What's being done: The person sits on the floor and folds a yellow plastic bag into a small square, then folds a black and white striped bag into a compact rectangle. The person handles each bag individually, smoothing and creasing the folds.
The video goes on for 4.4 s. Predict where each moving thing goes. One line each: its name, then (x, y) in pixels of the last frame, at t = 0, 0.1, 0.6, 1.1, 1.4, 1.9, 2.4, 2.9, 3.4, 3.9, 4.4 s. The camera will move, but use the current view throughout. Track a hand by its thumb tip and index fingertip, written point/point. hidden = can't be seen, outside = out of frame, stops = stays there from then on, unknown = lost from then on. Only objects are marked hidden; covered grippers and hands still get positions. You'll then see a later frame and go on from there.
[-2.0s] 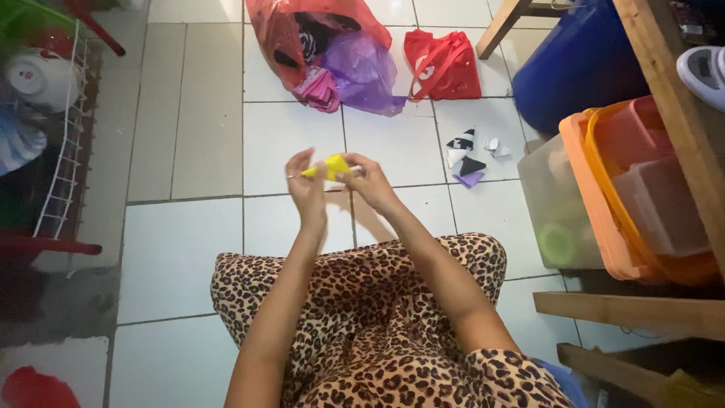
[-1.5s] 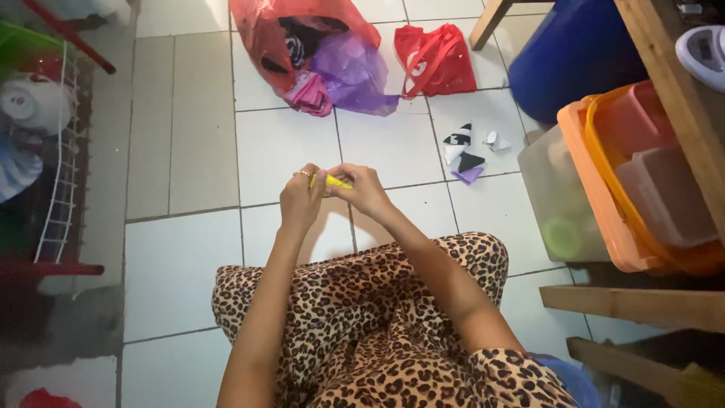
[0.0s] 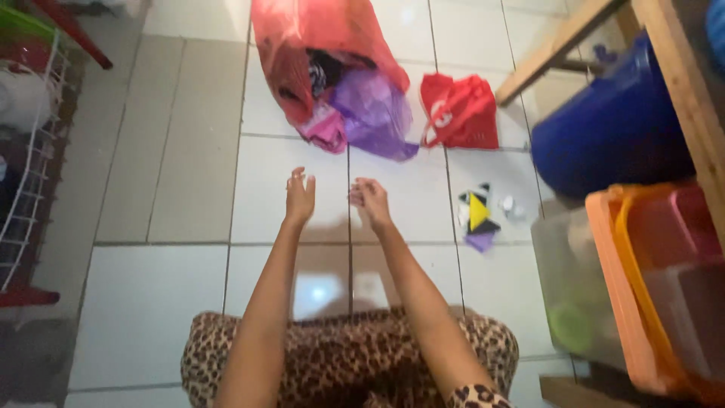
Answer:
black and white striped plastic bag: (317, 75) (317, 75) (322, 71) (348, 80) (387, 160) (337, 248) (355, 352) (356, 367) (383, 325) (376, 304) (385, 344)
left hand: (312, 177)/(301, 167) (314, 195)/(299, 174) (312, 227)/(300, 200) (309, 228)/(296, 199) (318, 215)/(307, 202) (274, 204)/(292, 195) (316, 239)/(327, 223) (320, 241)/(331, 237) (331, 242)/(297, 212) (308, 223)/(305, 223) (262, 152)/(239, 143)
right hand: (360, 181)/(356, 181) (349, 177)/(345, 176) (318, 99)/(318, 92) (362, 107)/(365, 106) (402, 181)/(407, 172) (396, 215)/(388, 212) (369, 225)/(366, 210) (353, 252)/(355, 223) (395, 215)/(392, 211) (408, 215)/(419, 202) (519, 129)/(577, 129)

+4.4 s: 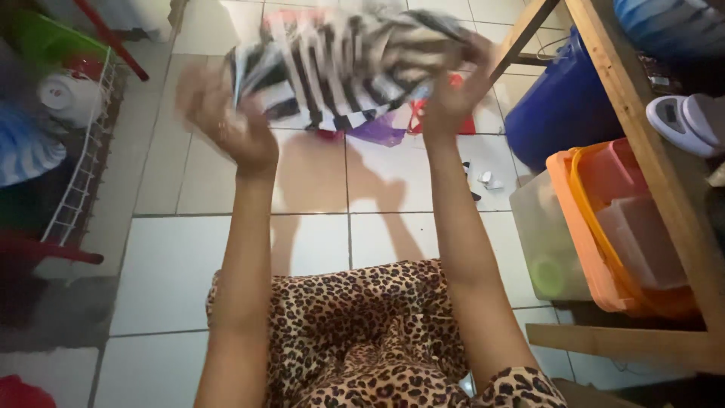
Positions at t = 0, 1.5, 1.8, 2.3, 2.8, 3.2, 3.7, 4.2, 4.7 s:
black and white striped plastic bag: (346, 68) (333, 185) (353, 192) (338, 190) (330, 206) (321, 214) (314, 198) (310, 190) (331, 206)
left hand: (279, 94)/(263, 91) (281, 200)/(275, 187) (301, 205)/(297, 193) (268, 185)/(266, 181) (329, 181)/(334, 195) (337, 182)/(336, 195) (312, 163)/(322, 169) (340, 185)/(338, 188) (353, 180)/(344, 174)
right hand: (447, 67)/(481, 61) (375, 150)/(368, 143) (400, 154)/(398, 147) (417, 172)/(418, 168) (364, 187)/(366, 184) (349, 203)/(355, 198) (352, 193)/(350, 194) (351, 188)/(351, 190) (358, 171)/(359, 176)

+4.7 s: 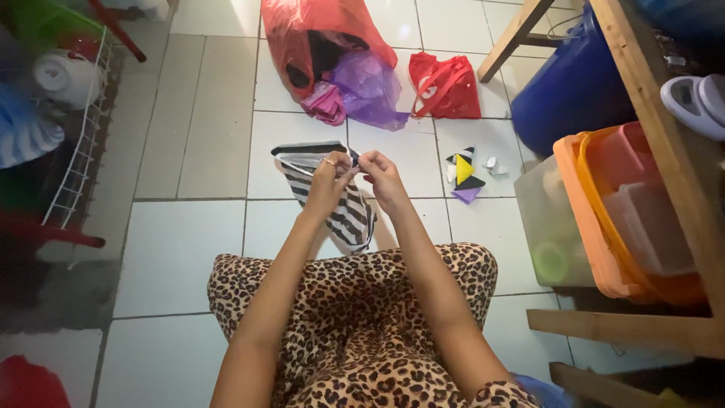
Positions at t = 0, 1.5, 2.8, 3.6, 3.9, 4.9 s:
black and white striped plastic bag: (334, 197) (354, 201) (377, 169) (367, 138) (344, 148) (335, 156)
left hand: (357, 170)/(347, 164) (347, 158)/(346, 157) (298, 165)/(292, 159) (291, 103)/(289, 106) (277, 92)/(269, 86) (246, 155)/(236, 130)
right hand: (362, 160)/(363, 165) (377, 145)/(382, 140) (484, 100)/(488, 99) (474, 142)/(482, 122) (400, 184)/(393, 172) (402, 136)/(402, 132)

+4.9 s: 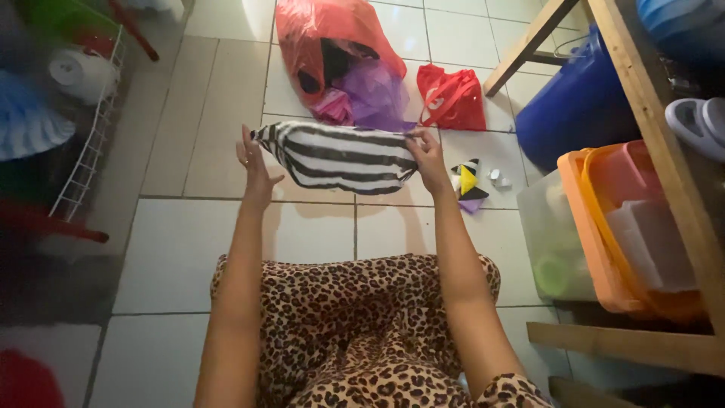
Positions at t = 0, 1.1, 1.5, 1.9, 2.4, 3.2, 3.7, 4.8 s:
black and white striped plastic bag: (342, 156) (355, 161) (350, 167) (352, 176) (330, 153) (326, 185) (315, 177) (355, 201)
left hand: (257, 150)/(248, 127) (275, 162)/(282, 144) (275, 164)/(275, 161) (288, 160)/(288, 162) (260, 176)/(260, 170) (334, 151)/(333, 167) (359, 171)/(350, 171) (358, 159)/(356, 153)
right hand: (408, 140)/(407, 137) (445, 148)/(451, 137) (434, 144)/(432, 150) (421, 146)/(418, 149) (407, 192)/(405, 195) (359, 184)/(358, 187) (362, 167)/(361, 170) (372, 152)/(378, 141)

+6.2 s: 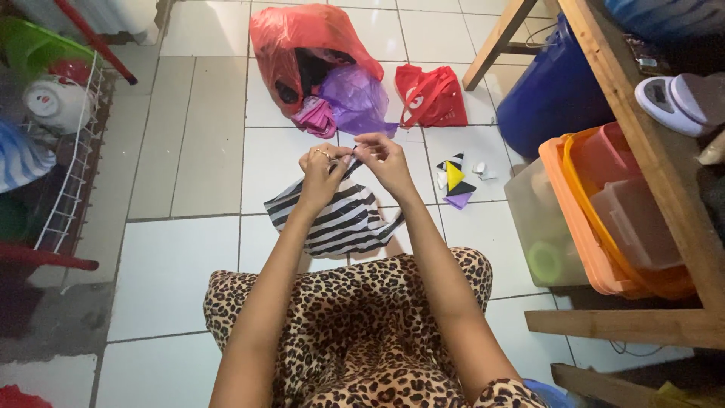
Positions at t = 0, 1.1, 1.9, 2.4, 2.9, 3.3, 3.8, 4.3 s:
black and white striped plastic bag: (338, 215) (393, 204) (373, 185) (331, 156) (322, 191) (320, 179) (320, 181) (312, 166)
left hand: (349, 159)/(350, 155) (330, 190)/(327, 161) (299, 159)/(290, 165) (261, 124)/(275, 133) (248, 169)/(229, 168) (286, 216)/(274, 189) (281, 206)/(275, 197) (265, 186)/(266, 175)
right hand: (359, 149)/(358, 143) (447, 108)/(446, 109) (471, 121)/(473, 124) (399, 149)/(389, 149) (370, 169)/(374, 171) (387, 180)/(387, 178) (376, 195)/(378, 188) (381, 176)/(388, 174)

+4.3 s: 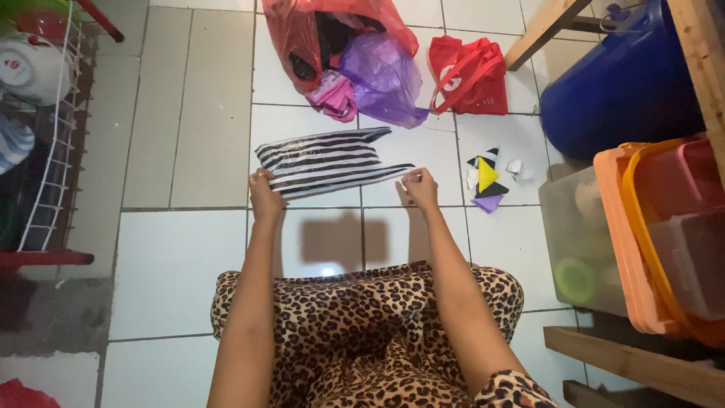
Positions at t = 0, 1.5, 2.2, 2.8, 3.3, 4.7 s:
black and white striped plastic bag: (324, 164) (317, 169) (337, 191) (333, 191) (336, 200) (345, 170)
left hand: (270, 188)/(271, 176) (265, 208)/(270, 193) (307, 219)/(297, 200) (303, 206)/(288, 189) (310, 201)/(302, 180) (267, 157)/(269, 163)
right hand: (402, 176)/(410, 175) (406, 177)/(410, 172) (313, 217)/(312, 194) (376, 180)/(383, 156) (362, 174)/(365, 153) (413, 145)/(412, 145)

